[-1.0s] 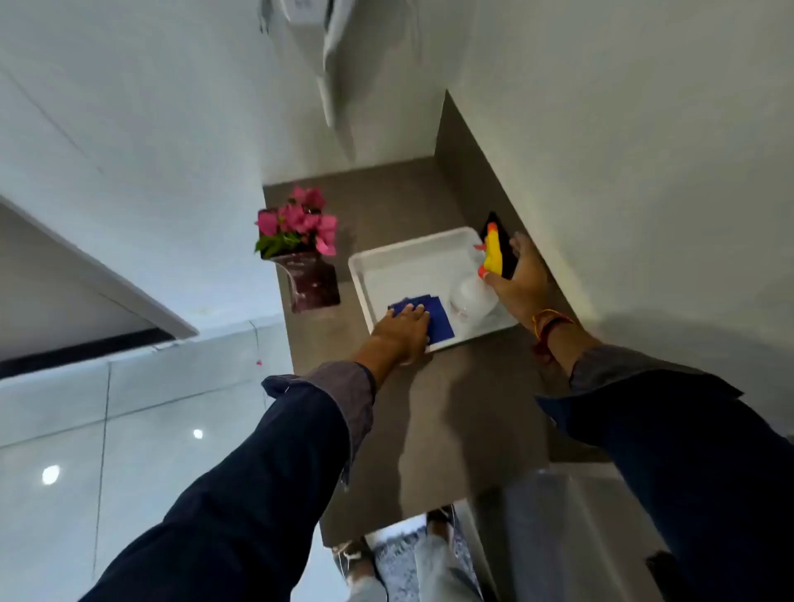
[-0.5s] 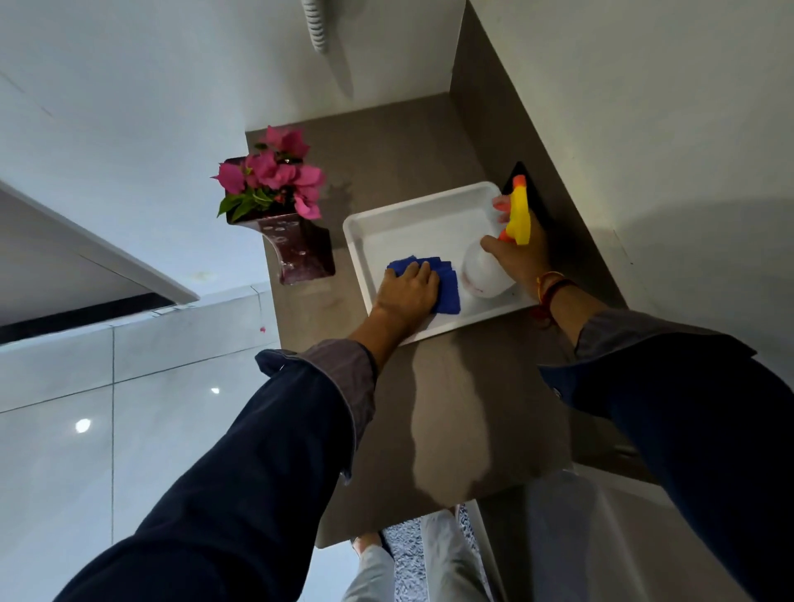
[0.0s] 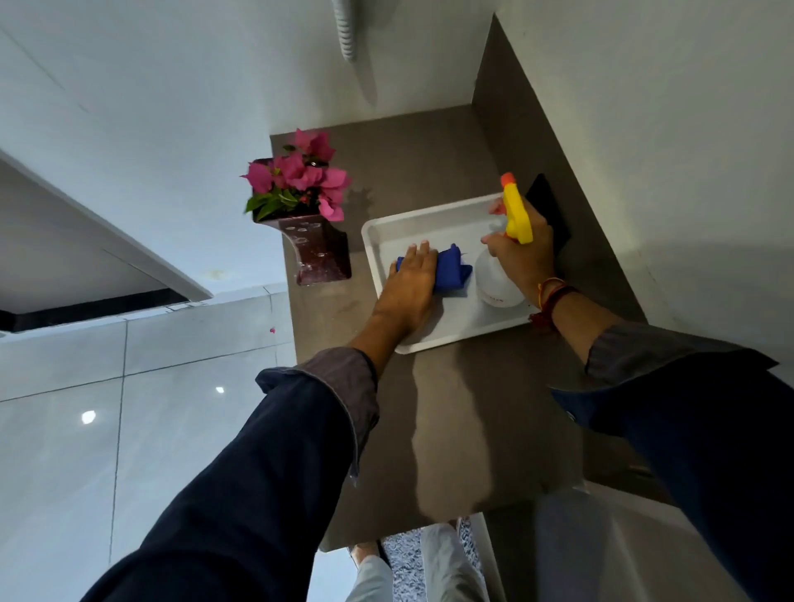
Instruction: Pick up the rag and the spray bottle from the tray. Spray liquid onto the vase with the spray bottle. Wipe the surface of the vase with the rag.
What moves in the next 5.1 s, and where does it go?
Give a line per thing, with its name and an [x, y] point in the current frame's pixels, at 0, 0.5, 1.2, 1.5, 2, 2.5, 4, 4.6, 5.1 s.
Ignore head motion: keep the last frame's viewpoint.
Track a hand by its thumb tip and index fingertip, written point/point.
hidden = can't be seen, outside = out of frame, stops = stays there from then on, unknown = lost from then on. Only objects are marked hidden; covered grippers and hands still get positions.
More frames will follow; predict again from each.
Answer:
blue rag: [442, 268] [296, 308] [268, 326] [301, 298] [307, 295] [269, 280] [286, 278] [305, 275] [325, 255]
spray bottle with yellow trigger head: [505, 254] [356, 371] [377, 365] [484, 260] [507, 259] [453, 272] stops
left hand: [436, 282]/[432, 250] [287, 321]/[296, 310] [258, 331]/[266, 332] [292, 304]/[297, 301] [299, 300]/[305, 298] [271, 291]/[275, 291] [292, 284]/[294, 285] [315, 291]/[317, 283] [346, 255]/[315, 260]
right hand: [496, 237]/[505, 189] [353, 312]/[348, 313] [382, 266]/[358, 263] [477, 221]/[486, 162] [496, 230]/[524, 197] [319, 226]/[340, 177] [308, 230]/[301, 164] [312, 223]/[292, 146] [314, 222]/[297, 142]

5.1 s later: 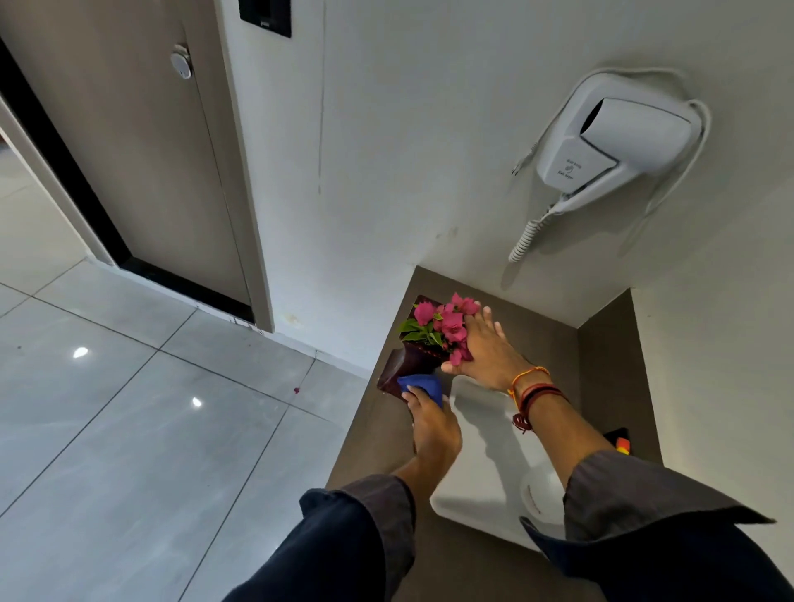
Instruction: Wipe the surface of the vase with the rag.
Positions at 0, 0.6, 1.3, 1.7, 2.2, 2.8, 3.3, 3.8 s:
blue rag: [422, 386] [397, 390] [367, 381] [380, 404] [384, 365] [384, 364] [409, 415] [387, 366]
left hand: [440, 398]/[411, 384] [404, 409]/[379, 382] [383, 407]/[365, 376] [394, 430]/[386, 403] [378, 386]/[381, 370] [378, 374]/[374, 370] [412, 420]/[400, 420] [391, 375]/[394, 376]

